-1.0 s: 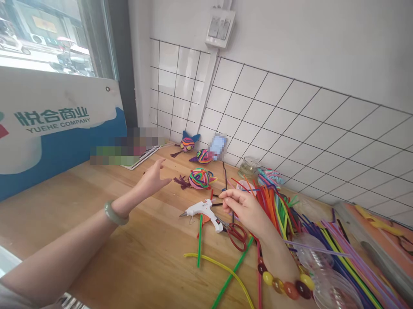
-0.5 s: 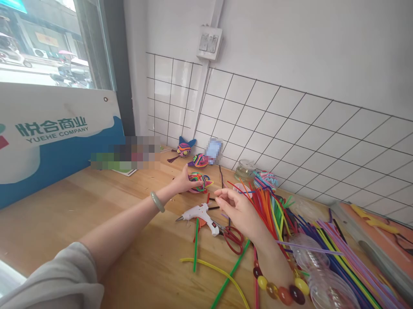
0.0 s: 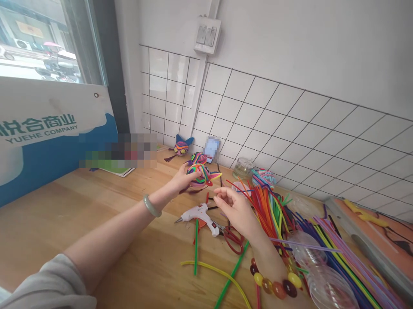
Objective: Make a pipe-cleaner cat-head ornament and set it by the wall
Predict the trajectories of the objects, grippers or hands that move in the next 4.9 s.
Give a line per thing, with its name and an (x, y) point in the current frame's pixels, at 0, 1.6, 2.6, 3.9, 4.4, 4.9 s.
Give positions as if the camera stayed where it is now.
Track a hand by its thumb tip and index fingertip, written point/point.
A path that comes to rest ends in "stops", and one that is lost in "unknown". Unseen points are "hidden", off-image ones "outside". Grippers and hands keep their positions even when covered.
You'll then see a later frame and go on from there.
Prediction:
rainbow pipe-cleaner cat head with pink and yellow ears: hidden (223, 175) (188, 140) (194, 142) (196, 149) (196, 151)
white hot glue gun: (198, 215) (198, 215) (196, 215) (292, 178) (274, 185) (264, 188)
right hand: (216, 197)/(213, 194) (238, 198)/(228, 191) (205, 223)/(208, 228) (296, 184)/(277, 185) (267, 197)/(255, 213) (255, 198)/(249, 202)

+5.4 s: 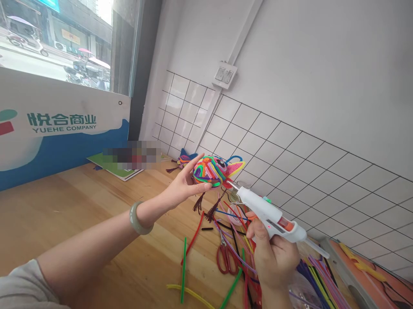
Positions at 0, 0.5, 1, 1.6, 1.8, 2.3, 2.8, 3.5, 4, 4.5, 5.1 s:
rainbow pipe-cleaner cat head with pink and yellow ears: (210, 172) (214, 183) (216, 188) (214, 184) (211, 179) (209, 175) stops
white hot glue gun: (267, 215) (266, 209) (257, 208) (273, 206) (268, 212) (250, 211) (247, 212) stops
left hand: (212, 186)/(205, 152) (218, 196)/(213, 167) (220, 201)/(214, 171) (218, 195)/(211, 170) (214, 188)/(210, 168) (214, 186)/(207, 163) stops
right hand: (255, 220)/(248, 222) (262, 217)/(245, 211) (251, 213)/(237, 204) (266, 215)/(252, 220) (260, 219)/(249, 235) (243, 222)/(241, 214) (241, 222)/(239, 215) (240, 222)/(237, 212) (240, 221)/(238, 212) (239, 221)/(239, 210) (241, 220)/(241, 209)

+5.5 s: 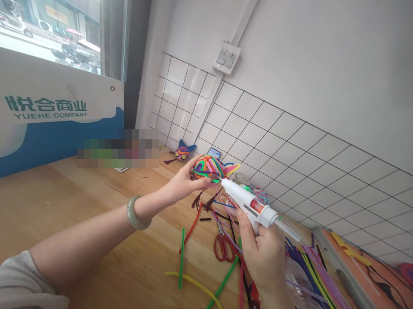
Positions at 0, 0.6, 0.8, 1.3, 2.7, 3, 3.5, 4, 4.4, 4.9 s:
rainbow pipe-cleaner cat head with pink and yellow ears: (208, 169) (208, 169) (207, 170) (203, 167) (220, 187) (222, 189) stops
white hot glue gun: (248, 204) (266, 204) (273, 200) (264, 208) (199, 228) stops
left hand: (214, 180)/(206, 156) (213, 178)/(206, 156) (213, 177)/(207, 159) (208, 173)/(203, 158) (226, 198)/(219, 171) (226, 203)/(219, 173) (228, 205)/(223, 173) stops
right hand: (241, 212)/(239, 203) (256, 213)/(247, 217) (273, 206)/(261, 211) (269, 216)/(259, 228) (232, 206)/(237, 207) (234, 205)/(240, 209) (235, 205)/(240, 211) (234, 204)/(239, 210) stops

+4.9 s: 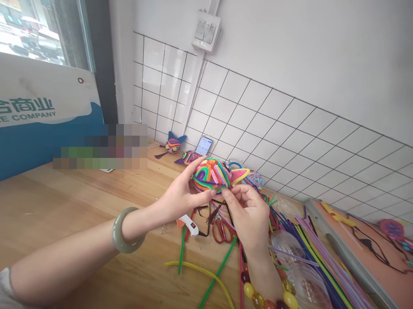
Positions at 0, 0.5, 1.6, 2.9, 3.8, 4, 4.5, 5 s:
left hand: (218, 191)/(211, 158) (208, 177)/(212, 159) (203, 167)/(210, 158) stops
right hand: (224, 189)/(228, 194) (228, 188)/(233, 194) (227, 189)/(232, 176) (226, 190)/(227, 177) (225, 190)/(228, 176) (225, 189)/(228, 175) (228, 189)/(233, 174) (232, 188)/(231, 175)

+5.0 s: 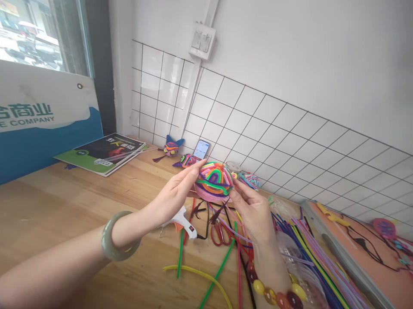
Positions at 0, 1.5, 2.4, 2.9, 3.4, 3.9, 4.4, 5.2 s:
left hand: (199, 169)/(208, 160) (215, 188)/(203, 158) (215, 188)/(203, 158) (214, 188)/(201, 160) (214, 189)/(202, 161) (214, 191)/(204, 161) stops
right hand: (229, 190)/(228, 177) (227, 191)/(230, 176) (224, 192)/(227, 178) (221, 193)/(224, 178) stops

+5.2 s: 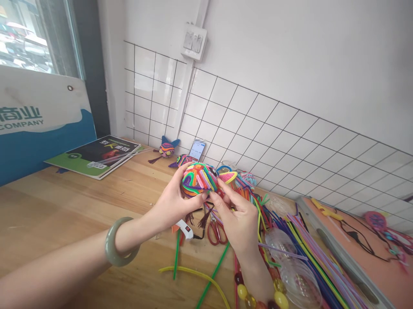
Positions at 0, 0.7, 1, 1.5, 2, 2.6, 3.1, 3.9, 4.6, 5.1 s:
rainbow pipe-cleaner cat head with pink and yellow ears: (200, 179) (199, 180) (199, 180) (199, 180) (197, 177) (193, 172) (192, 170) (195, 171) (201, 169) (201, 169)
left hand: (209, 193)/(198, 165) (208, 190)/(197, 166) (208, 192)/(197, 165) (208, 193)/(196, 164) (206, 189)/(195, 164) (203, 182)/(190, 158) (203, 184)/(189, 155) (204, 187)/(190, 154) (202, 185)/(193, 149) (197, 182)/(194, 152)
right hand: (214, 193)/(214, 179) (215, 192)/(213, 180) (214, 194)/(216, 180) (212, 197)/(212, 195) (240, 186)/(235, 194) (210, 202)/(205, 183) (204, 204)/(203, 181) (208, 204)/(204, 180) (213, 200)/(214, 180) (214, 201)/(216, 181)

